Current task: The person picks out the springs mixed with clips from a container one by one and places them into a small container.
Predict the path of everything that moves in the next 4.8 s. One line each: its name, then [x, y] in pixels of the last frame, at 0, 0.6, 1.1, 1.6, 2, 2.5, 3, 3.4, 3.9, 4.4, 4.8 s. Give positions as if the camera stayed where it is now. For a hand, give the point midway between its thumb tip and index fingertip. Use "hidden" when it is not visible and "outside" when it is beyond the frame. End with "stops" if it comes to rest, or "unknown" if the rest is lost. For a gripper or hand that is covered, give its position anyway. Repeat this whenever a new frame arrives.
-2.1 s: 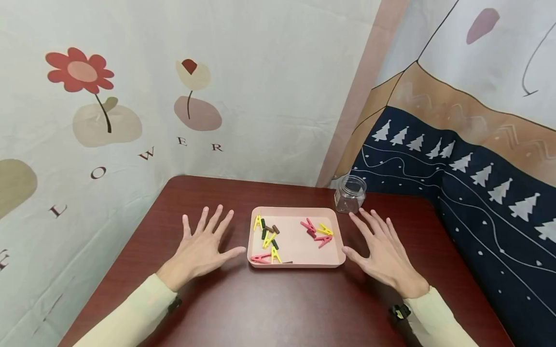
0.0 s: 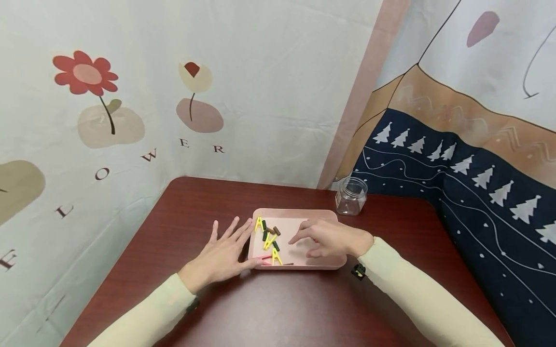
brown spring: [288, 264] [288, 264] [288, 264] [288, 262] [289, 259] [291, 251] [296, 242] [300, 236] [306, 232] [315, 224] [327, 214]
right hand: [291, 252] [284, 264] [283, 265] [282, 264] [282, 259] [285, 253] [289, 244] [293, 239] [297, 238] [307, 229] [318, 219]

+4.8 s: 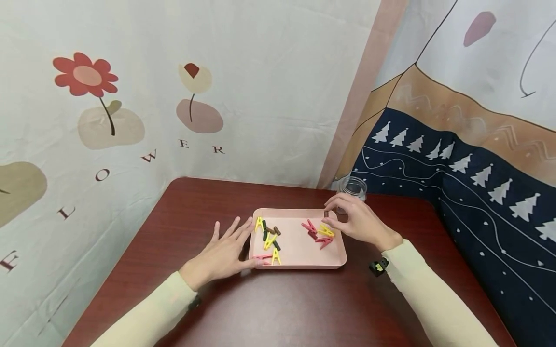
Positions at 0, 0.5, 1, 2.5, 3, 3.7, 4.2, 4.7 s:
brown spring: [327, 213] [338, 201] [349, 186] hidden hidden hidden hidden hidden
right hand: [318, 218] [333, 205] [345, 189] [348, 184] [346, 186] [319, 196] [300, 209] [290, 219]

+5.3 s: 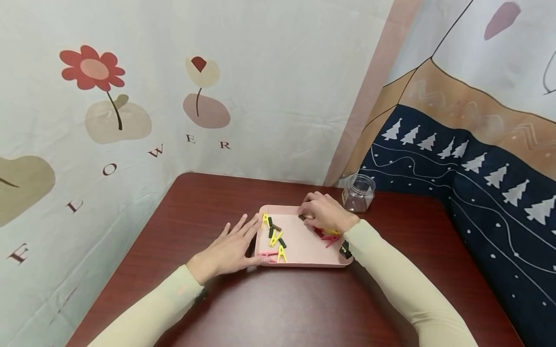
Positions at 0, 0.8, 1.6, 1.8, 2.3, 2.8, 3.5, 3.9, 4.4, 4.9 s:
brown spring: [302, 218] [309, 218] [309, 216] [308, 216] [313, 210] [321, 202] [334, 196] [346, 190] [360, 185] [365, 185]
right hand: [294, 220] [297, 222] [296, 218] [295, 218] [299, 212] [306, 203] [322, 196] [335, 191] [350, 185] [355, 184]

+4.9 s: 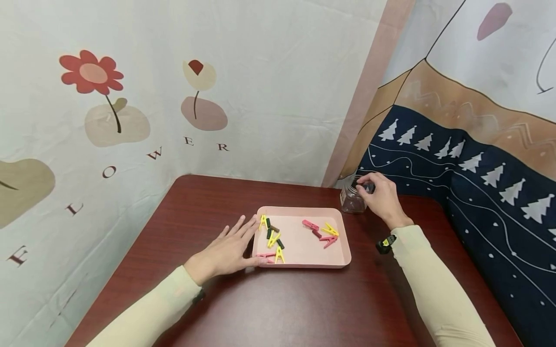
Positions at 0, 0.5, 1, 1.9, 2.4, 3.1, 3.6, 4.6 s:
right hand: [353, 185] [353, 184] [352, 185] [343, 194] [327, 207] [315, 226] [311, 234] [309, 237]

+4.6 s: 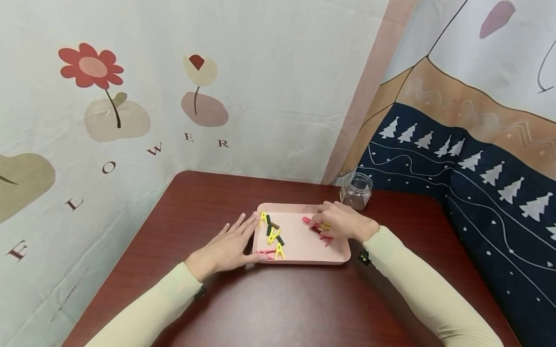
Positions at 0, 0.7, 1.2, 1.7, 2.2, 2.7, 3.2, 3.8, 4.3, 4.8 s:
red spring: [316, 229] [316, 228] [321, 224] [330, 212] [343, 193] [354, 184] [357, 181] [359, 180] hidden hidden
right hand: [308, 234] [310, 234] [314, 228] [323, 215] [336, 197] [347, 187] [351, 182] stops

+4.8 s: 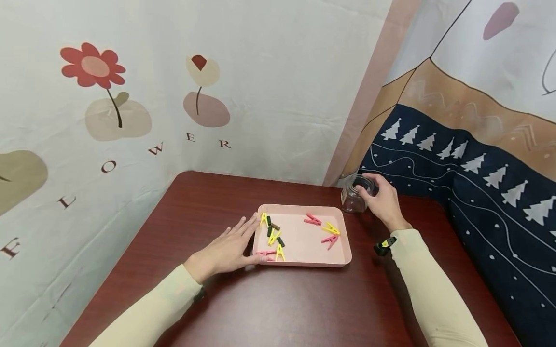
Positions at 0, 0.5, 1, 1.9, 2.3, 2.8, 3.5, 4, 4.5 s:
right hand: [354, 181] [353, 184] [346, 192] [324, 207] [311, 214] [299, 220] [283, 239] [276, 243] [275, 244]

